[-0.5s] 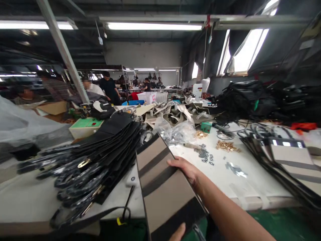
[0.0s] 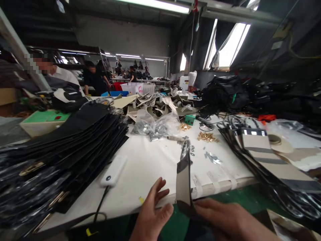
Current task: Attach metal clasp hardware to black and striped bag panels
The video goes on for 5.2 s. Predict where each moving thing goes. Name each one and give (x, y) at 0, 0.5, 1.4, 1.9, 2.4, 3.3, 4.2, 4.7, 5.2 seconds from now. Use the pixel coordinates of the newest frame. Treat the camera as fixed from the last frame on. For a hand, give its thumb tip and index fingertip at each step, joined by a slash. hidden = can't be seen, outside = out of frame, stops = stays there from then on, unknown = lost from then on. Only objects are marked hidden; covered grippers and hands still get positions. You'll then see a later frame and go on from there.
black bag panel with striped lining and handles: (184, 186) (187, 198) (182, 172) (174, 159) (174, 159) (182, 189) (177, 186) (178, 186) (173, 175)
gold metal clasp loop: hidden hidden hidden hidden hidden (174, 155) (163, 154) hidden hidden
left hand: (167, 201)/(163, 180) (180, 185)/(181, 180) (169, 158)/(164, 154) (170, 161)/(165, 162) (161, 155)/(159, 156) (158, 154)/(163, 153) (157, 154)/(163, 153) (158, 156)/(163, 158) (158, 157)/(162, 159)

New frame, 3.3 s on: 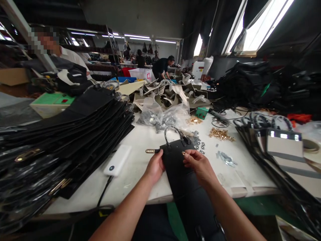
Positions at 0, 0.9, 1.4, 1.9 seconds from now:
black bag panel with striped lining and handles: (190, 191) (184, 189) (185, 189) (180, 175)
gold metal clasp loop: (184, 153) (170, 149) hidden hidden
left hand: (164, 149)/(170, 148) (163, 149)/(170, 149) (165, 152)/(169, 154) (165, 153)/(168, 155)
right hand: (185, 155)/(185, 153) (171, 151)/(170, 147) (170, 153)/(169, 152) (169, 153)/(168, 151)

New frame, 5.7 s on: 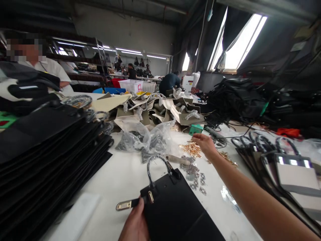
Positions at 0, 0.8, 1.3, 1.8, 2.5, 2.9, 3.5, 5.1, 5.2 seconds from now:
black bag panel with striped lining and handles: (182, 216) outside outside outside outside outside outside outside outside
gold metal clasp loop: (150, 197) (134, 207) (136, 224) (131, 219) (138, 214) (138, 213) (138, 212) outside outside
small gold clasp piece: hidden (195, 199) hidden hidden (210, 212) (213, 211) (215, 213) stops
left hand: (147, 198)/(150, 186) (132, 203)/(139, 202) (130, 219)/(134, 223) (135, 218)/(139, 217) (133, 215)/(139, 214) (133, 216)/(140, 210) (132, 216)/(139, 210) (144, 217)/(157, 210) (152, 219)/(161, 200)
right hand: (192, 138)/(192, 136) (202, 201)/(200, 189) unknown

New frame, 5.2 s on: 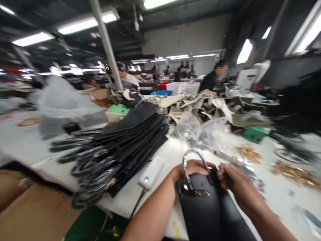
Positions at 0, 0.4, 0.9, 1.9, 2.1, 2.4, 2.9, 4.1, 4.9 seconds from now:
black bag panel with striped lining and handles: (211, 216) (202, 183) (205, 186) (203, 186) (202, 186) (199, 184) (200, 191) (262, 227) (255, 214)
gold metal clasp loop: (185, 187) (186, 184) (186, 186) (187, 186) (188, 186) (188, 185) (189, 188) (192, 177) hidden
left hand: (210, 176)/(215, 171) (211, 176)/(207, 173) (210, 178)/(212, 171) (211, 175)/(214, 174) (212, 174)/(214, 174) (211, 172)/(214, 173) (212, 171)/(213, 176) (201, 158)/(208, 164) (206, 169)/(199, 158)

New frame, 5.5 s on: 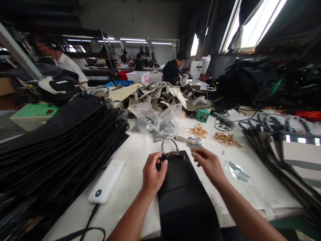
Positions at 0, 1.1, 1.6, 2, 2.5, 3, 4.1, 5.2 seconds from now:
black bag panel with striped lining and handles: (184, 199) (176, 197) stops
gold metal clasp loop: (193, 151) (170, 171) hidden hidden hidden hidden (177, 166) (177, 167)
left hand: (165, 162)/(164, 153) (171, 177)/(173, 167) (171, 179)/(172, 164) (175, 177)/(178, 169) (177, 175)/(179, 170) (176, 174)/(180, 170) (175, 168)/(177, 167) (176, 169)/(177, 168)
right hand: (194, 152)/(193, 151) (172, 169)/(170, 171) unknown

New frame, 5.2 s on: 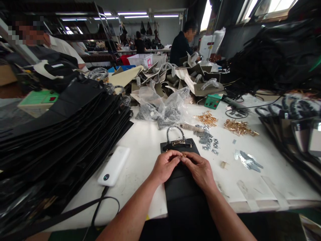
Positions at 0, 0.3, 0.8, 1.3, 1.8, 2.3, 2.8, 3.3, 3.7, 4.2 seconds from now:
black bag panel with striped lining and handles: (186, 195) (186, 195) (186, 195) (183, 194) (180, 194) (183, 187) (181, 187) (177, 186) (180, 188) (181, 190)
gold metal clasp loop: (183, 156) (183, 156) (181, 153) (187, 154) (186, 144) (186, 140) (187, 141) (187, 142) (187, 144) (186, 145)
left hand: (181, 157)/(182, 157) (181, 159)/(182, 159) (179, 154)/(178, 154) (172, 152)/(169, 144) (170, 140)/(164, 135) (169, 137)/(180, 141) (170, 139)/(182, 141) (171, 139)/(181, 141) stops
right hand: (182, 158)/(180, 156) (182, 158)/(180, 157) (182, 159)/(181, 154) (183, 154)/(182, 153) (185, 148)/(185, 147) (188, 143)/(185, 140) (189, 143)/(186, 141) (188, 144)/(184, 143) (190, 146)/(185, 146) (188, 146)/(187, 148)

